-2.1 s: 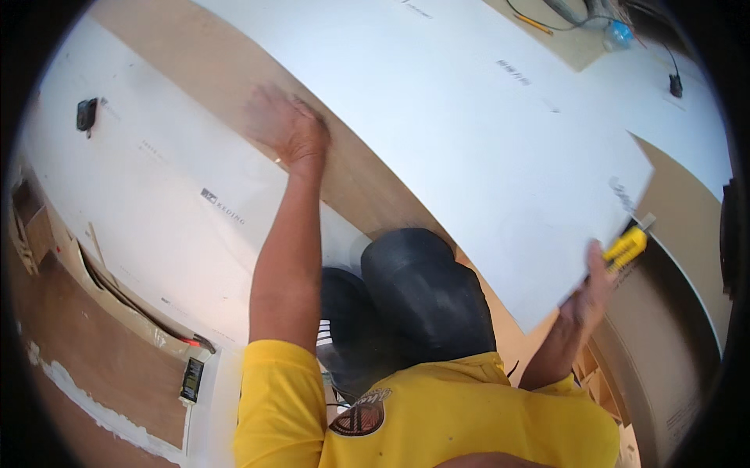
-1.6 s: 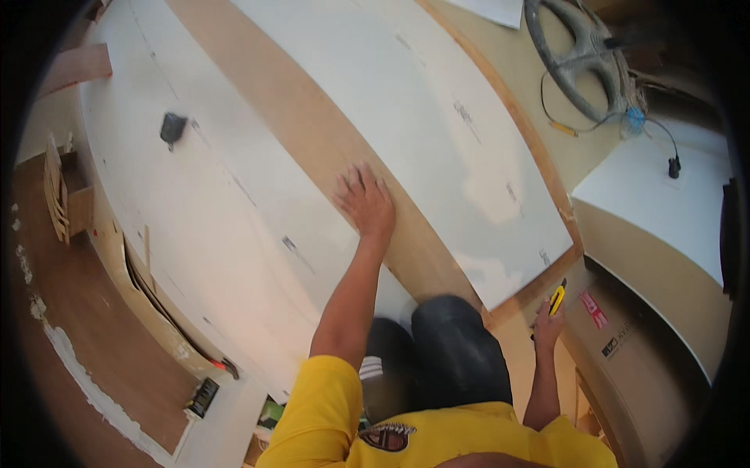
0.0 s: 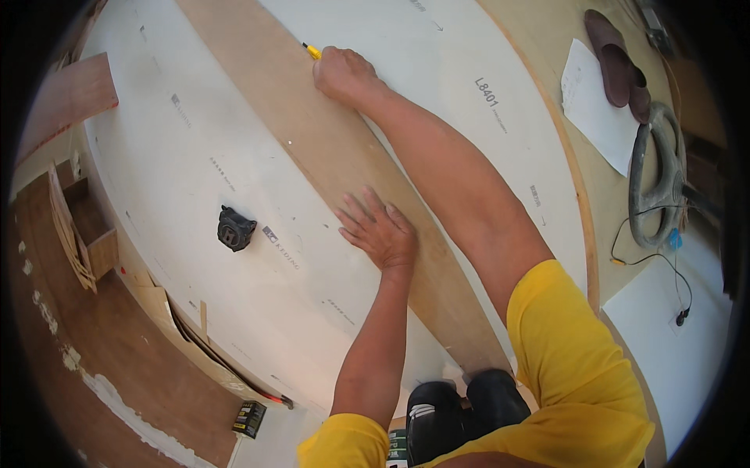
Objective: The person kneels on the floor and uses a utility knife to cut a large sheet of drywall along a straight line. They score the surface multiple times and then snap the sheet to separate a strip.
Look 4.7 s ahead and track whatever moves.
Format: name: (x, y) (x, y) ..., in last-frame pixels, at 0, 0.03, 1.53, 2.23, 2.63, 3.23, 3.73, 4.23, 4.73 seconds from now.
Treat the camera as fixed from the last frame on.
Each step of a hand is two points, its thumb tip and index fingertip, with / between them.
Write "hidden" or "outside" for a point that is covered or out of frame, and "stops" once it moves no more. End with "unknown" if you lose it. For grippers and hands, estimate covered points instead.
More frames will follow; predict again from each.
yellow utility knife: (313, 51) (312, 50) (388, 145) (498, 325) (585, 271) (659, 312) (636, 311) (377, 92) (327, 62)
long wooden straightedge plank: (328, 152) (329, 152) (346, 157) (364, 185) (356, 170) (359, 179) (347, 162) (338, 150) (337, 148)
white laminate sheet strip: (445, 88) (445, 88) (445, 88) (445, 88) (464, 146) (502, 223) (481, 149) (459, 105) (459, 105)
right hand: (325, 67)/(334, 72) (324, 66)/(332, 70) (396, 166)/(404, 163) (500, 330)/(504, 330) (582, 272)/(590, 266) (642, 308)/(642, 307) (637, 310)/(642, 302) (385, 112)/(396, 114) (337, 78)/(344, 74)

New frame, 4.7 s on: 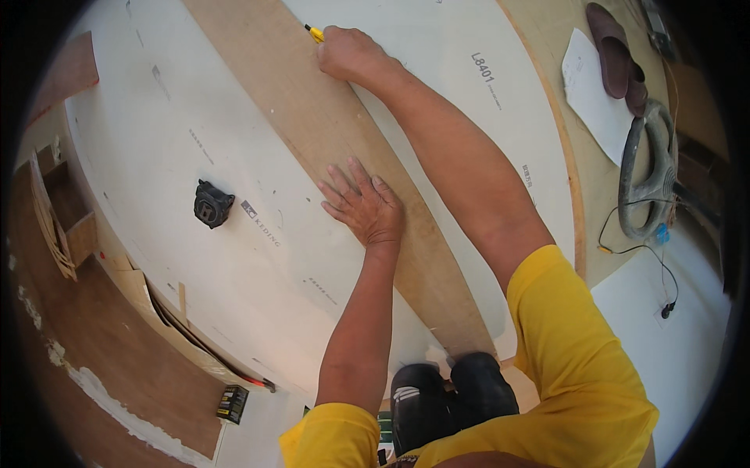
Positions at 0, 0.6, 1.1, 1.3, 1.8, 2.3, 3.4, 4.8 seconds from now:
yellow utility knife: (316, 34) (386, 139) (562, 173) (567, 166) (628, 199) (641, 212) (301, 15) (454, 350)
long wooden straightedge plank: (322, 123) (335, 132) (318, 116) (301, 96) (317, 116) (320, 116) hidden (322, 128)
white laminate sheet strip: (451, 70) (451, 70) (426, 71) (424, 72) (453, 96) (443, 90) (465, 69) (465, 69)
right hand: (325, 50)/(333, 47) (395, 163)/(403, 156) (554, 176)/(564, 171) (559, 173)/(568, 168) (611, 209)/(614, 206) (631, 211)/(639, 206) (312, 32)/(318, 29) (461, 359)/(466, 355)

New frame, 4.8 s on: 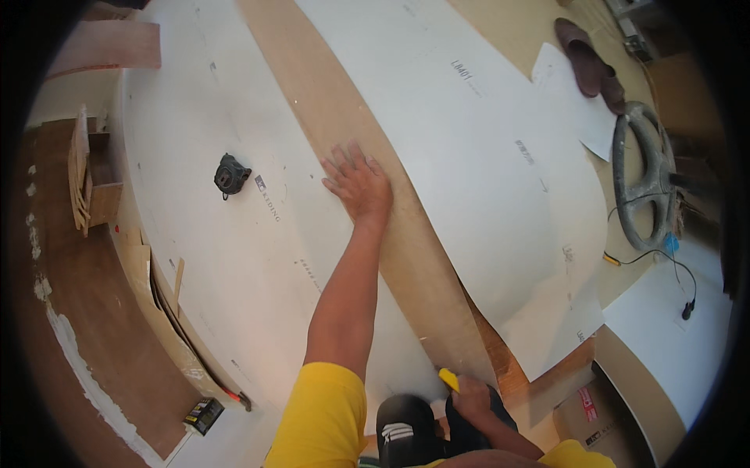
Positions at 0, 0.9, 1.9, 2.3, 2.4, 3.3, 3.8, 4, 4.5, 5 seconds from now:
yellow utility knife: (449, 378) (522, 383) (502, 393) (489, 377) (489, 380) (475, 387) (462, 373) (451, 332) (384, 254) (532, 352)
long wooden straightedge plank: (332, 117) (390, 205) (390, 205) (400, 200) (400, 202) (385, 172) (361, 118) (345, 75) (307, 27) (307, 27)
white laminate sheet strip: (445, 99) (445, 99) (445, 99) (445, 99) (445, 99) (445, 99) (445, 99) (445, 99) (445, 99) (462, 92)
left hand: (371, 159)/(348, 142) (337, 410)/(336, 407) (390, 430)/(379, 419) (408, 441)/(394, 430) (409, 441)/(394, 430) (407, 437)/(394, 428) (409, 433)/(395, 423) (408, 434)/(394, 423) (410, 433)/(395, 423) (376, 409)/(375, 404)
right hand: (456, 389)/(463, 384) (517, 388)/(520, 382) (484, 403)/(491, 390) (464, 388)/(501, 365) (461, 394)/(499, 368) (453, 398)/(490, 374) (431, 390)/(481, 362) (411, 361)/(469, 320) (395, 270)/(399, 247) (527, 359)/(532, 355)

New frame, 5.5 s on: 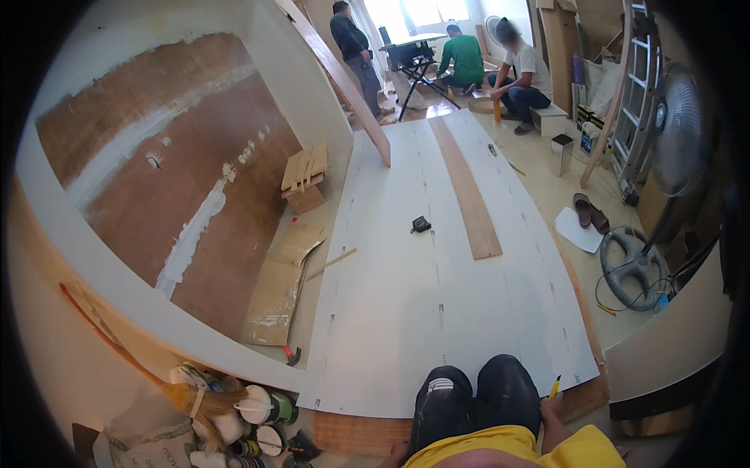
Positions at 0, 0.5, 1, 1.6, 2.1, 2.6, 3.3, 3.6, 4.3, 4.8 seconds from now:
yellow utility knife: (554, 387) (551, 369) (547, 373) (548, 355) stops
white laminate sheet strip: (519, 222) (522, 246) (524, 265) (517, 242) stops
tall plywood panel: (334, 70) (334, 70) (334, 70) (334, 70) (334, 70) (334, 70) (334, 70) (334, 70) (334, 70) (301, 22)
left hand: (413, 440)/(411, 444) (411, 406)/(408, 402) (431, 405)/(422, 394) (394, 346)/(392, 344) (413, 349)/(412, 355) (374, 199)/(372, 209) (360, 199)/(361, 204) (364, 133)/(364, 139) (355, 86)/(352, 92) (300, 40)/(288, 44)
right hand: (544, 399)/(554, 394) (542, 382)/(552, 376) (539, 386)/(553, 381) (495, 305)/(510, 284) (469, 275)/(481, 262) (509, 268)/(516, 277) (513, 152)/(519, 160) (525, 151)/(531, 157) (401, 70)/(402, 72) (291, 24)/(293, 24)

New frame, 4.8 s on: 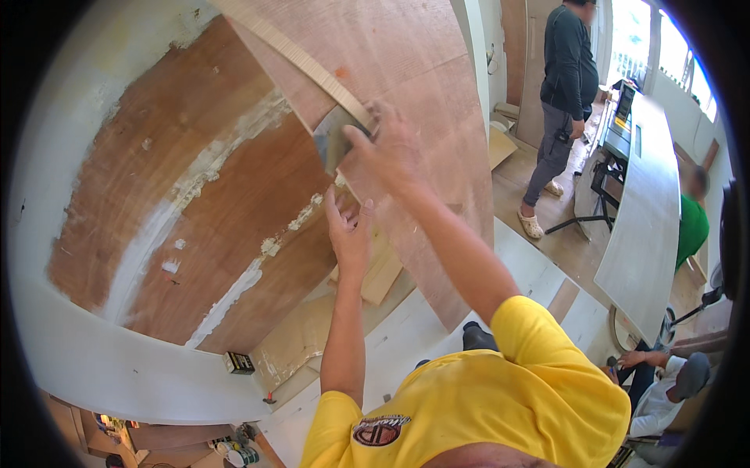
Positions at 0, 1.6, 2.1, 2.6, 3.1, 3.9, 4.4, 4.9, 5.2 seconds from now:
tall plywood panel: (404, 117) (362, 95) (395, 122) (413, 111) (427, 133) (401, 129) (271, 247) (238, 413) outside
gray sandpaper with wooden edging strip: (340, 132) (348, 152) (536, 81) (491, 106) hidden hidden hidden hidden hidden
left hand: (367, 206)/(340, 190) (375, 200)/(362, 201) (377, 185)/(362, 188) (377, 174)/(365, 181) (405, 193)/(387, 206) (397, 290)/(368, 319) outside outside outside
right hand: (353, 138)/(374, 115) (344, 144)/(351, 126) (544, 82)/(536, 78) (489, 108)/(484, 107) unknown

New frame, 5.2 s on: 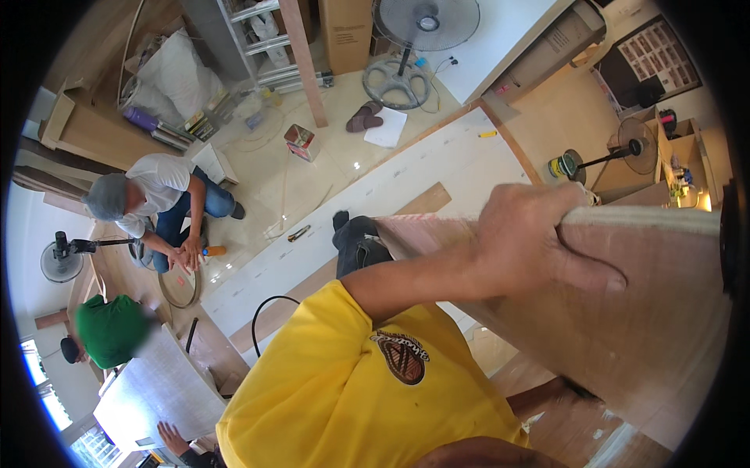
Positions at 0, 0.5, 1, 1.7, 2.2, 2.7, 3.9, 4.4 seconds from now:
tall plywood panel: (609, 328) (580, 31) outside outside outside outside outside outside
gray sandpaper with wooden edging strip: hidden hidden (513, 50) (498, 29) outside outside outside outside
left hand: (589, 278)/(576, 219) outside outside outside outside outside outside (229, 1)/(212, 11)

